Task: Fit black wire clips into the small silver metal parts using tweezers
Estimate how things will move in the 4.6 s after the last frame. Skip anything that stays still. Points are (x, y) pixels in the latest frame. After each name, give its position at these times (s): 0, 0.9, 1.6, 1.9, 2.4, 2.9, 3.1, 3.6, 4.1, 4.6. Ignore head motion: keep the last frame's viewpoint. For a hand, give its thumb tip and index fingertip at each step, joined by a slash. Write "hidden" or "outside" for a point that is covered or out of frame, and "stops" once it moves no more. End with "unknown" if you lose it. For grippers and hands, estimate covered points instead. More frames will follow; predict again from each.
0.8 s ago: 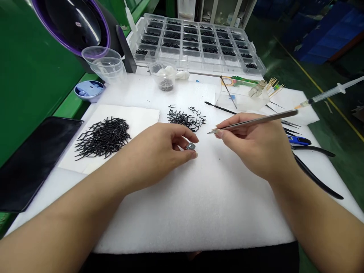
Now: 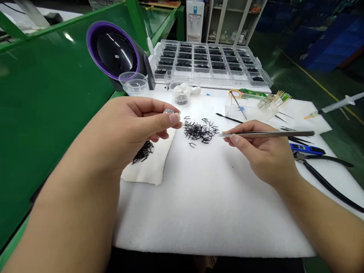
long metal tweezers: (266, 134) (241, 131) (232, 136) (232, 137) (231, 137) (232, 135) (232, 136) (231, 137) (233, 136) (272, 151)
small silver metal part: (169, 112) (190, 130) (190, 132) (191, 132) (191, 132) (189, 135) (189, 135) (189, 137) (190, 140) (206, 155)
left hand: (184, 119)/(180, 120) (202, 138)/(196, 133) (199, 141)/(195, 134) (200, 142)/(196, 134) (200, 141)/(196, 134) (198, 142)/(195, 135) (197, 141)/(194, 131) (199, 145)/(194, 138) (200, 148)/(194, 142) (213, 161)/(209, 157)
right hand: (229, 138)/(229, 135) (217, 140)/(215, 136) (213, 142)/(208, 139) (213, 142)/(209, 139) (212, 142)/(208, 139) (213, 142)/(209, 139) (213, 142)/(208, 139) (212, 141)/(207, 139) (213, 142)/(209, 140) (232, 156)/(227, 152)

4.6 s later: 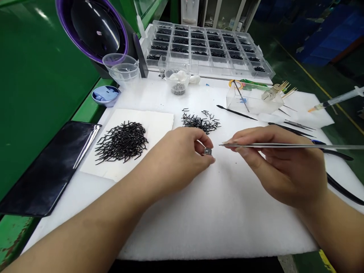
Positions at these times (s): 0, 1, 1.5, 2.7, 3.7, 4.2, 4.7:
long metal tweezers: (287, 146) (266, 158) (264, 158) (269, 170) (276, 157) stops
small silver metal part: (208, 152) (213, 156) (212, 157) (212, 159) (209, 156) stops
left hand: (216, 158)/(211, 153) (216, 160)/(216, 159) (214, 161)/(215, 160) (213, 162)/(216, 163) (213, 160)/(213, 156) stops
right hand: (238, 153)/(234, 148) (231, 162)/(224, 157) (232, 164)/(224, 157) (235, 166)/(224, 167) (236, 172)/(232, 174) (237, 171)/(231, 173) (236, 171)/(229, 173)

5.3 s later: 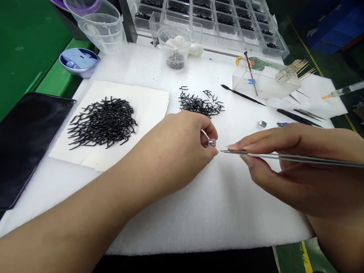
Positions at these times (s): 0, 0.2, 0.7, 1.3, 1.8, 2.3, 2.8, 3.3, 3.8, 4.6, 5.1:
long metal tweezers: (292, 158) (291, 156) (289, 154) (286, 156) (299, 176) (323, 172) (291, 99) (299, 141) (279, 145) (283, 98) (223, 101)
small silver metal part: (212, 143) (213, 144) (214, 144) (213, 146) (214, 143) (213, 142) (212, 142) (219, 142) (222, 144) (215, 135) (206, 116)
small silver metal part: (262, 124) (262, 124) (262, 124) (262, 124) (262, 124) (262, 124) (262, 124) (244, 133) (230, 143) hidden hidden
left hand: (215, 149)/(214, 145) (214, 149)/(214, 147) (216, 151)/(214, 152) (213, 149)/(216, 151) (216, 152)/(217, 160) (222, 144)/(222, 148) (229, 148)/(214, 139) (228, 147)/(229, 150) (225, 149)/(230, 159) (225, 139)/(221, 135) (215, 126)/(212, 121)
right hand: (246, 156)/(243, 158) (245, 155)/(240, 155) (239, 154)/(236, 155) (240, 154)/(233, 153) (244, 158)/(233, 159) (249, 159)/(246, 158) (288, 112)/(273, 113) (252, 139)/(246, 126) (238, 149)/(227, 141) (261, 112)/(261, 107) (226, 110)/(222, 112)

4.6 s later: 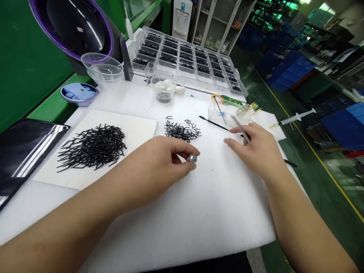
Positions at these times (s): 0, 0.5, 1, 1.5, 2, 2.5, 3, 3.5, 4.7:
long metal tweezers: (241, 130) (201, 129) (203, 135) (206, 145) (229, 142) (219, 147) (220, 144) (228, 144) (239, 160)
small silver metal part: (193, 158) (185, 143) (186, 147) (185, 145) (195, 157) (199, 159) (200, 161) (200, 160) (205, 168)
black wire clip: hidden hidden hidden (203, 149) (212, 147) (209, 150) (207, 149) (212, 148) (210, 163)
left hand: (199, 161)/(198, 157) (191, 151)/(190, 147) (194, 154)/(192, 149) (196, 151)/(189, 145) (204, 163)/(201, 154) (204, 163)/(205, 157) (204, 165)/(207, 158) (204, 165)/(206, 159) (201, 174)/(207, 179)
right hand: (228, 139)/(229, 134) (203, 136)/(201, 138) (208, 143)/(206, 148) (206, 149)/(204, 158) (216, 152)/(212, 157) (214, 153)/(206, 161) (213, 151)/(208, 156) (218, 148)/(212, 153) (220, 164)/(212, 169)

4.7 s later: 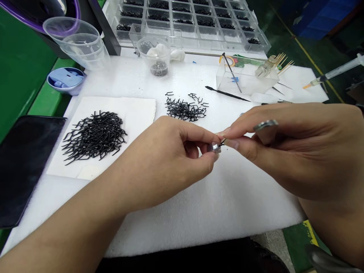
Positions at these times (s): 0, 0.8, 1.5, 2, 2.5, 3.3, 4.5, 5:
long metal tweezers: (266, 133) (283, 138) (282, 136) (277, 137) (269, 153) (246, 129) (219, 136) (210, 136)
small silver metal part: (216, 148) (211, 149) (211, 149) (208, 149) (209, 146) (207, 145) (203, 148) (197, 148)
black wire clip: (222, 142) (217, 145) (219, 147) (216, 147) (214, 144) (211, 141) (210, 146) (204, 146)
left hand: (212, 155)/(220, 161) (207, 157)/(219, 166) (204, 157)/(209, 171) (204, 153)/(208, 168) (202, 154)/(212, 164) (206, 152)/(219, 145) (207, 152)/(207, 154) (199, 152)/(204, 153)
right hand: (236, 142)/(226, 149) (227, 146)/(221, 149) (231, 145)/(222, 144) (229, 144)/(217, 145) (229, 148)/(214, 148) (218, 140)/(213, 145) (215, 146)/(219, 155) (211, 145)/(217, 156)

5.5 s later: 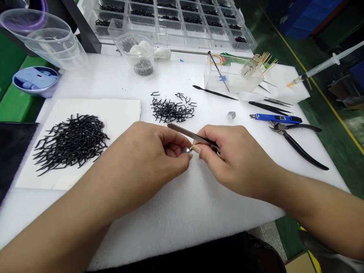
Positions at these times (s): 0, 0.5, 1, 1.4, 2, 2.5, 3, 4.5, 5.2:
long metal tweezers: (195, 137) (194, 137) (193, 140) (223, 119) (226, 98) (225, 102) (238, 125) (257, 79) (259, 98)
black wire clip: (191, 149) (192, 148) (192, 150) (213, 135) (202, 116) (199, 118) (204, 140) (142, 105) hidden
left hand: (187, 154)/(193, 155) (188, 155)/(192, 157) (188, 158)/(185, 163) (193, 156)/(194, 156) (211, 133)/(209, 133) (203, 126)/(201, 135) (205, 148)/(200, 154) (137, 112)/(133, 118) (80, 172)/(70, 178)
right hand: (198, 147)/(198, 156) (198, 146)/(197, 153) (199, 149)/(199, 156) (217, 133)/(220, 144) (203, 114)/(202, 117) (201, 117)/(200, 125) (208, 145)/(218, 154) (243, 81)/(244, 106) (258, 83)/(242, 115)

